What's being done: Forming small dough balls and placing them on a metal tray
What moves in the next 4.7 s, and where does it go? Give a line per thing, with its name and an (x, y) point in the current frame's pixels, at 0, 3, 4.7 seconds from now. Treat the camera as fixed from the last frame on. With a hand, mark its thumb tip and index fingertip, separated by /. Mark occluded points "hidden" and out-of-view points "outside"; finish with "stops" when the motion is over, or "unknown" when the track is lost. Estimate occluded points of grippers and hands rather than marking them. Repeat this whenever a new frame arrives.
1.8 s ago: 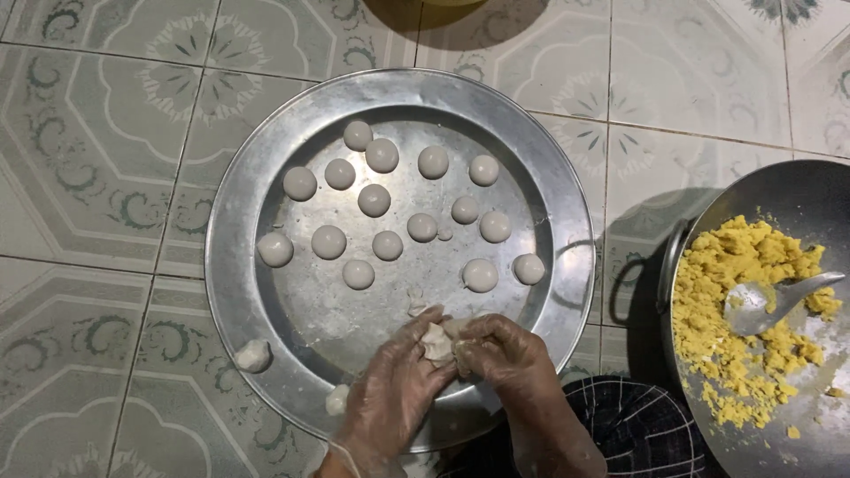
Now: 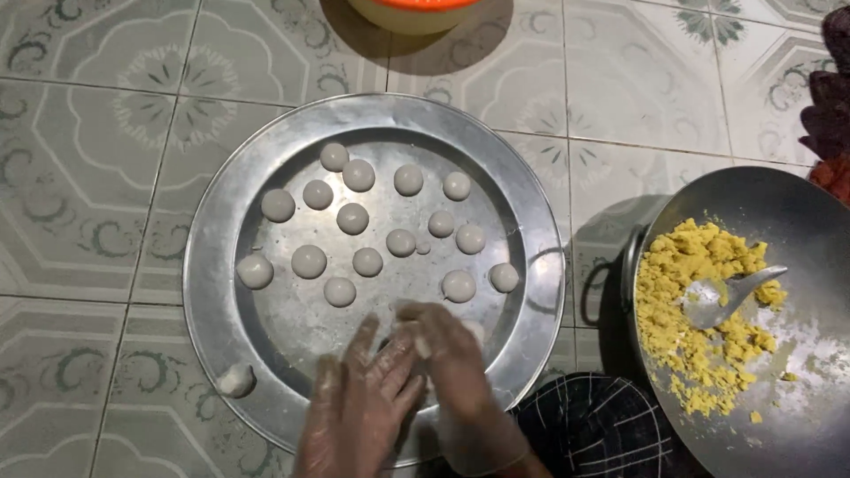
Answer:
left hand: (325, 353)/(379, 312) (383, 343)/(344, 300) (361, 354)/(321, 306)
right hand: (417, 339)/(400, 320) (438, 347)/(385, 335) unknown

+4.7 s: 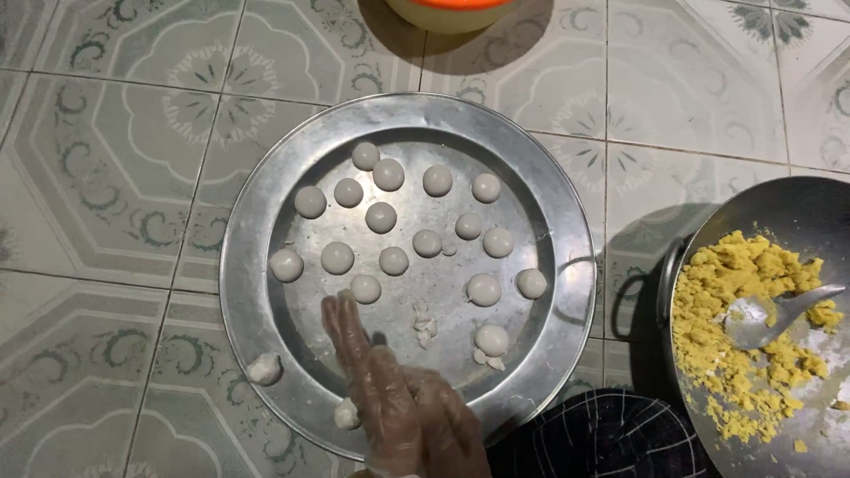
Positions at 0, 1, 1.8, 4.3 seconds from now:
white dough ball: hidden (498, 375) (461, 363) (441, 375)
left hand: (378, 353)/(342, 302) (433, 355)/(442, 333) (471, 369)/(453, 354) (444, 381)/(465, 337)

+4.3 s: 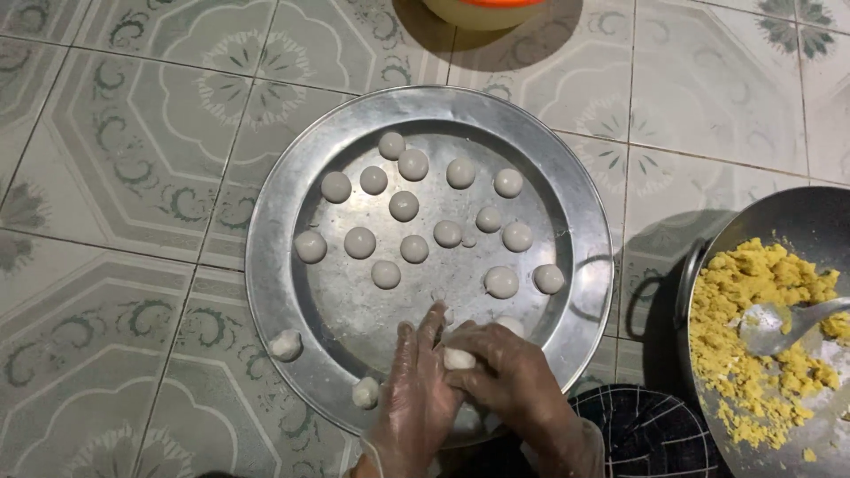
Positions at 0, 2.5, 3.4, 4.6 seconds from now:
white dough ball: (458, 358) (374, 399) stops
white dough ball: (385, 274) (380, 306) (449, 340) (425, 330)
left hand: (460, 365)/(483, 323) (433, 426)/(433, 407) (441, 334)/(445, 320) (437, 349)/(420, 317)
right hand: (450, 381)/(445, 347) (377, 310)/(379, 301) (453, 353)/(451, 318) (489, 359)/(491, 342)

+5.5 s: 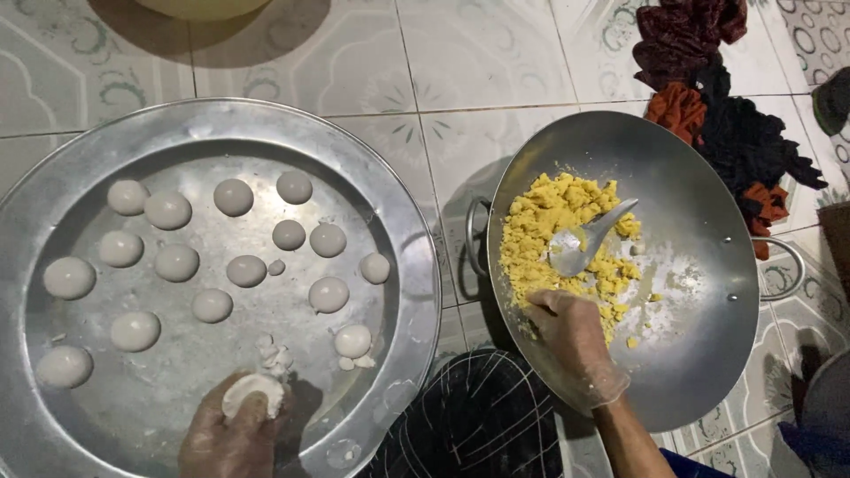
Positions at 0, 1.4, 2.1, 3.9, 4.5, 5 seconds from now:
white dough ball: (252, 394) (271, 381) (268, 400) (253, 423) (250, 426) hidden
pinch of yellow filling: (529, 308) (274, 385) (268, 399) hidden hidden hidden
left hand: (259, 395)/(247, 376) (263, 390)/(272, 358) (228, 403)/(264, 366) (232, 402)/(268, 383) (233, 391)/(272, 379) (240, 395)/(264, 385)
right hand: (526, 310)/(527, 299) (270, 397)/(273, 337) (273, 406)/(271, 375) (262, 427)/(239, 407) (250, 427)/(241, 415) (258, 413)/(254, 429)

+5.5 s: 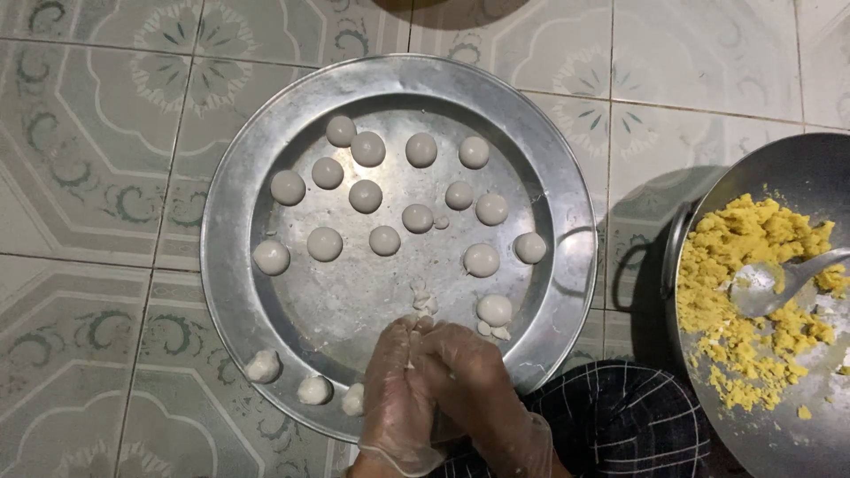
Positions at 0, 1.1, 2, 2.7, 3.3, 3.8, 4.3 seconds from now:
white dough ball: hidden (444, 341) (504, 349) (518, 348) (476, 335) (494, 363) hidden
left hand: (401, 327)/(418, 325) (430, 371)/(438, 324) (367, 327)/(392, 292) (384, 327)/(414, 297) (459, 357)/(458, 352) (420, 338)/(431, 334) (404, 371)/(398, 333)
right hand: (419, 362)/(415, 357) (449, 324)/(423, 313) (510, 284)/(501, 348) (527, 278)/(503, 317) (478, 307)/(446, 305) (484, 309)/(474, 352) (420, 385)/(392, 357)

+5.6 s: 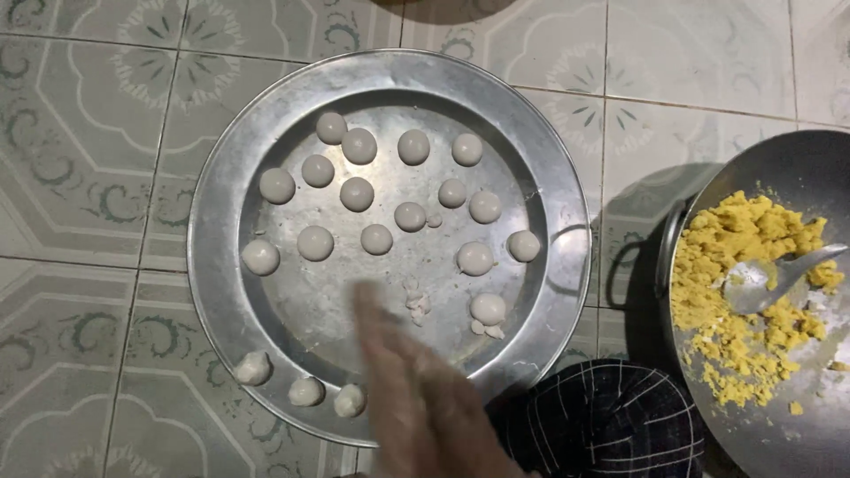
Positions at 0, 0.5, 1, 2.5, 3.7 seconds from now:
white dough ball: hidden (424, 398) (441, 372) hidden (287, 366)
left hand: (386, 283)/(404, 319) (406, 327)/(388, 302) (410, 326)/(473, 313) (273, 317)/(268, 299) (281, 281)/(278, 261)
right hand: (417, 359)/(380, 330) (477, 336)/(453, 274) (516, 321)/(494, 258) (525, 297)/(505, 250) (460, 320)/(428, 295)

